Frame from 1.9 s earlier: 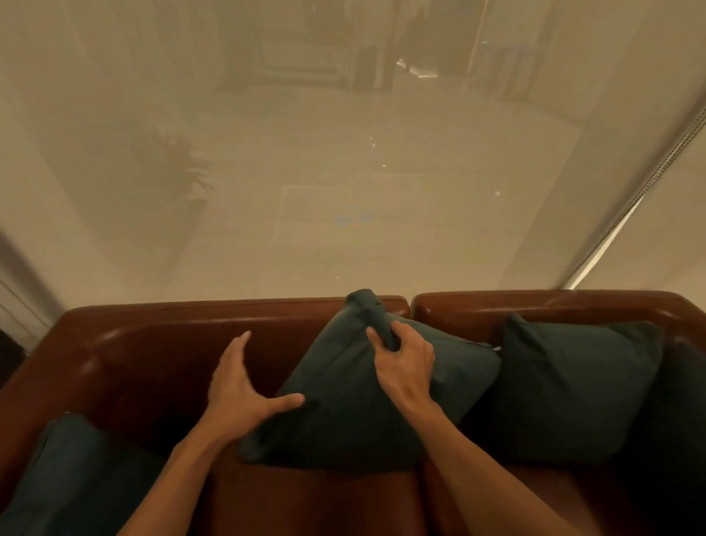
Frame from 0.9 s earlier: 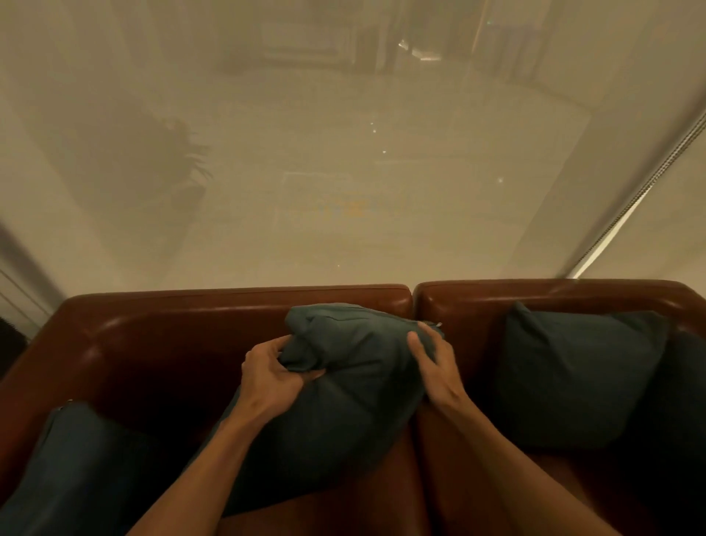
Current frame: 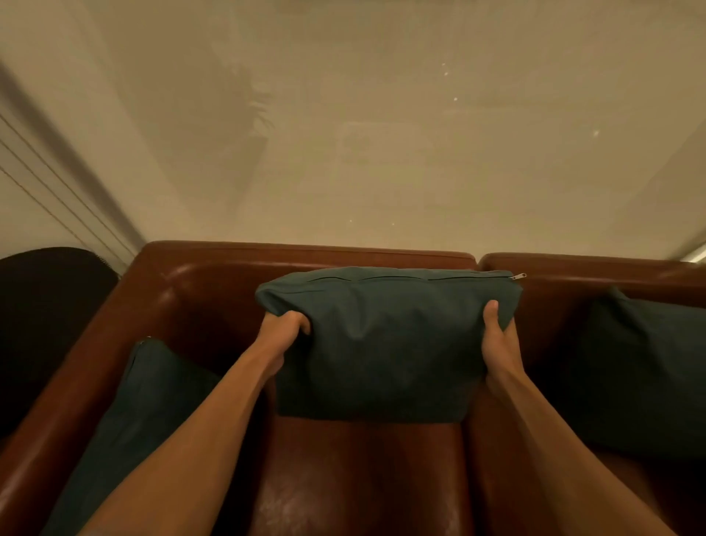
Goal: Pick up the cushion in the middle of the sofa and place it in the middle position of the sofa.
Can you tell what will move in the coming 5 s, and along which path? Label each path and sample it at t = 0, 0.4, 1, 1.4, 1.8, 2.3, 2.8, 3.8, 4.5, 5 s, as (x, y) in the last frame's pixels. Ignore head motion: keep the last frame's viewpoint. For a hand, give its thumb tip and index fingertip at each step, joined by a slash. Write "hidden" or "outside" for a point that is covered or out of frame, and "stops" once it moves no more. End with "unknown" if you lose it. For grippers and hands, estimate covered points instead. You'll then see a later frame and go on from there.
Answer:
teal zippered cushion: (386, 345) (372, 351) (365, 365) (362, 364) (357, 361) (363, 360) (350, 364) (319, 349) stops
teal zippered cushion: (640, 376) (640, 376) (640, 376) (640, 376) (640, 376) (640, 376) (640, 376) (640, 376) (640, 376) outside
left hand: (306, 333)/(310, 311) (286, 338)/(290, 313) (273, 327)/(266, 329) (259, 328)/(260, 323) (253, 339)/(246, 334) (258, 338)/(243, 332) (255, 338)/(244, 334) (572, 345)/(585, 329) outside (681, 357)/(661, 319)
right hand: (491, 298)/(494, 300) (462, 308)/(458, 307) (427, 331)/(443, 329) (413, 339)/(416, 337) (416, 323)/(402, 319) (418, 332)/(431, 333) (417, 347)/(425, 341) outside outside outside

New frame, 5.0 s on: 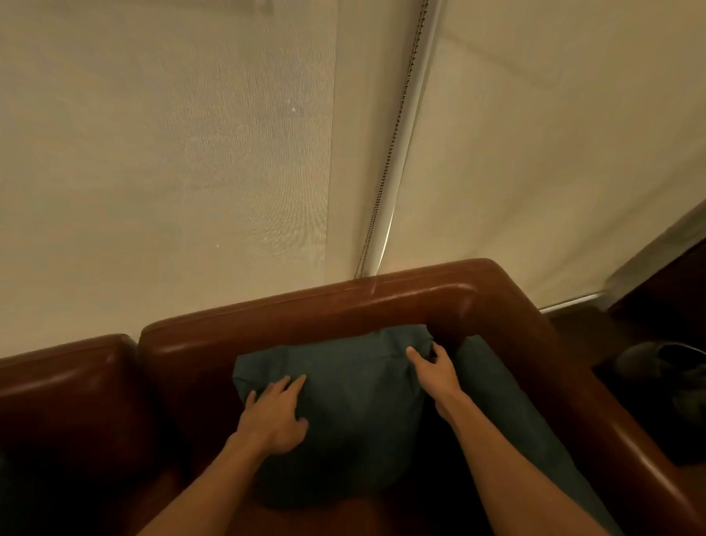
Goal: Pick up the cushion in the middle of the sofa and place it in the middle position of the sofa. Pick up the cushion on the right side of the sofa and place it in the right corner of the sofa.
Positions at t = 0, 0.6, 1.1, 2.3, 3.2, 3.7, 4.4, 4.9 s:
teal zippered cushion: (336, 411) (291, 429) (214, 495) (192, 466) (174, 483) (156, 494) (135, 530) (135, 530)
left hand: (306, 416)/(301, 368) (273, 458)/(228, 403) outside/(132, 399) outside (17, 520)/outside outside outside outside
right hand: (405, 347)/(426, 343) (339, 385)/(338, 385) (149, 466)/(156, 451) (357, 438)/(378, 464) (256, 414)/(271, 408) (253, 451)/(279, 429) outside outside

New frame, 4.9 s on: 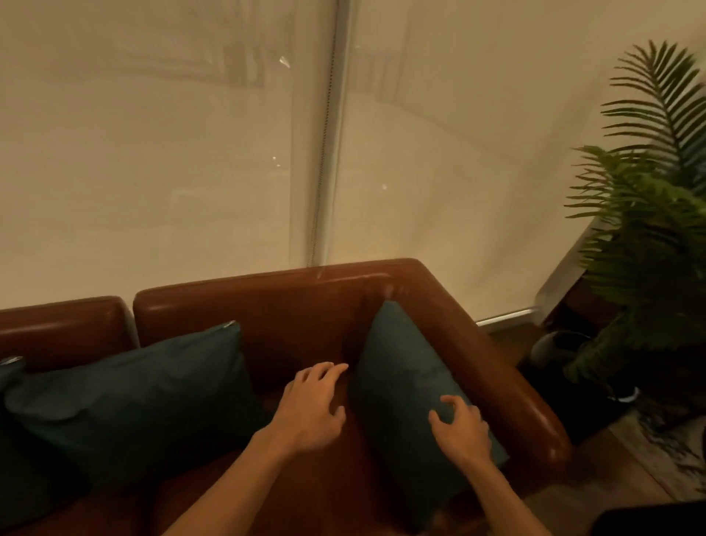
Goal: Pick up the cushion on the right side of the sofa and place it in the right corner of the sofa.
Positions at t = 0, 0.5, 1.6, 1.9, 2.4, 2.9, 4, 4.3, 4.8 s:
teal zippered cushion: (414, 403) (418, 408) (373, 416) (345, 397) (329, 331) (320, 356) (379, 398) (387, 381) (398, 389)
left hand: (347, 404)/(347, 356) (396, 413)/(392, 369) (407, 366)/(392, 320) (373, 343)/(360, 325) (297, 271)/(271, 263) (238, 281)/(219, 285) (357, 340)/(350, 333) (360, 323)/(353, 314) (340, 330)/(327, 316)
right hand: (429, 412)/(442, 399) (468, 462)/(483, 442) (415, 313)/(406, 305) (394, 310)/(396, 287) (427, 332)/(429, 331) (403, 306)/(404, 306) (430, 370)/(435, 363) (490, 392)/(497, 403) (476, 415)/(486, 401)

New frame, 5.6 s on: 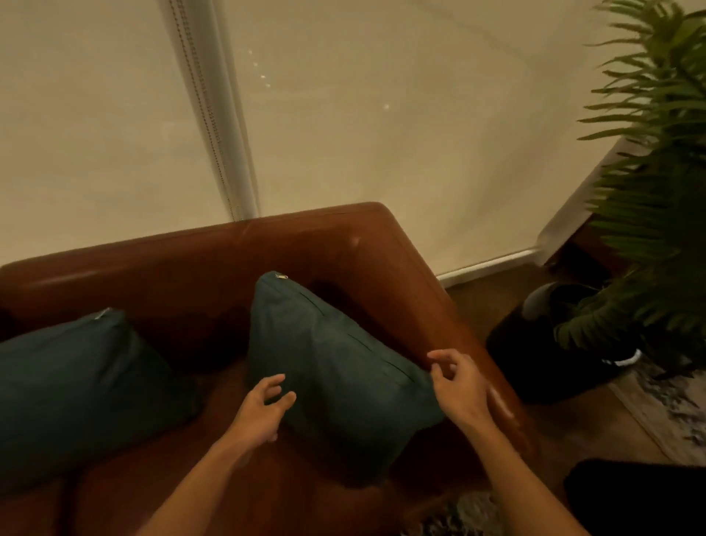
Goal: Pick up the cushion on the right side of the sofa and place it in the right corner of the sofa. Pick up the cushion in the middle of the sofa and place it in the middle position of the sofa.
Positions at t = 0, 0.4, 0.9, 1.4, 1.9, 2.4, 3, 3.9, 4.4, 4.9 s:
teal zippered cushion: (77, 392) (77, 392) (77, 392) (77, 392) (77, 392) (77, 392) (77, 392) (77, 392) (77, 392) (57, 401)
teal zippered cushion: (336, 370) (341, 371) (341, 368) (350, 369) (358, 376) (364, 385) (363, 351) stops
left hand: (293, 391)/(286, 374) (378, 364)/(319, 363) (372, 369)/(316, 375) (368, 373)/(335, 360) (383, 405)/(349, 382) (374, 428)/(345, 411) outside/(156, 523) outside outside outside
right hand: (432, 363)/(426, 354) (402, 360)/(398, 348) (390, 358)/(385, 350) (393, 384)/(388, 369) (405, 421)/(400, 393) (421, 431)/(416, 407) (291, 462)/(278, 434) (25, 434)/(64, 390) (42, 372)/(102, 341) (64, 342)/(137, 320)

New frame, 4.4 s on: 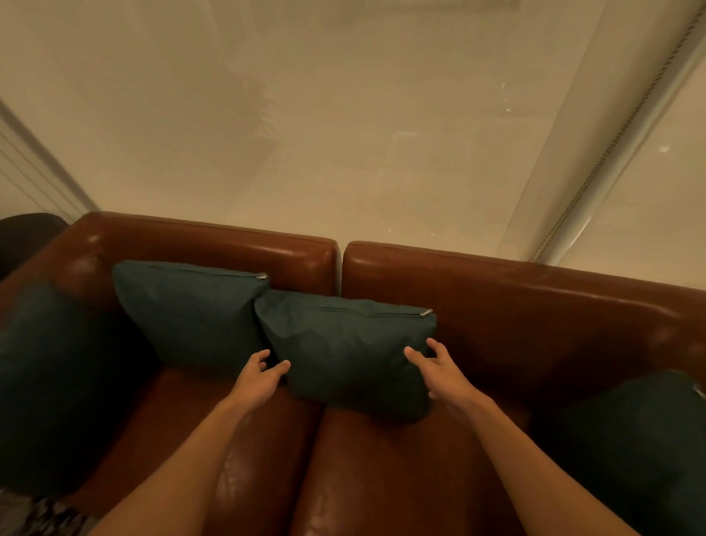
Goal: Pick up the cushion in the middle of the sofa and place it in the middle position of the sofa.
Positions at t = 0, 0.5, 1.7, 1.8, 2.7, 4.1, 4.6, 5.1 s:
teal zippered cushion: (347, 354) (346, 350) (401, 352) (410, 354) (426, 366) (434, 366) stops
left hand: (287, 361)/(268, 349) (296, 315)/(269, 320) (340, 300)/(340, 310) (351, 301)/(352, 310) (355, 325)/(342, 331) (121, 330)/(112, 318) (112, 285)/(100, 288) (136, 273)/(134, 283)
right hand: (406, 348)/(429, 338) (397, 322)/(437, 324) (481, 323)/(492, 327) (494, 324)/(504, 329) (530, 338)/(547, 342) (201, 317)/(223, 302) (209, 299)/(251, 298) (234, 290)/(264, 295)

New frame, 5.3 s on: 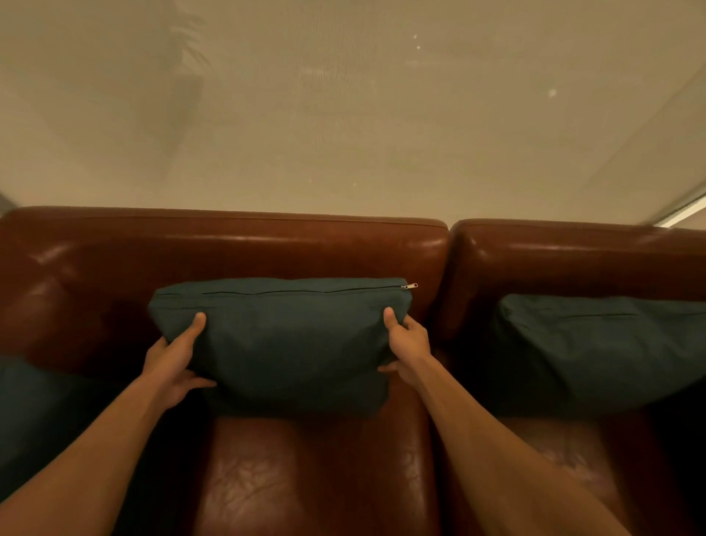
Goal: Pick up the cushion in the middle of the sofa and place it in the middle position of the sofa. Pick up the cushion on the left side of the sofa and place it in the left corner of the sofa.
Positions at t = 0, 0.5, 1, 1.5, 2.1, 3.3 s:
teal zippered cushion: (287, 346) (328, 341) (340, 349) (345, 357) stops
teal zippered cushion: (44, 425) (44, 425) (44, 425) (44, 425) (44, 425) (43, 471)
left hand: (206, 314)/(195, 324) (233, 318)/(241, 321) (244, 324)/(243, 325) (236, 379)/(224, 365) outside outside
right hand: (385, 311)/(383, 315) (432, 307)/(425, 310) (446, 334)/(448, 331) (426, 410)/(423, 401) outside outside

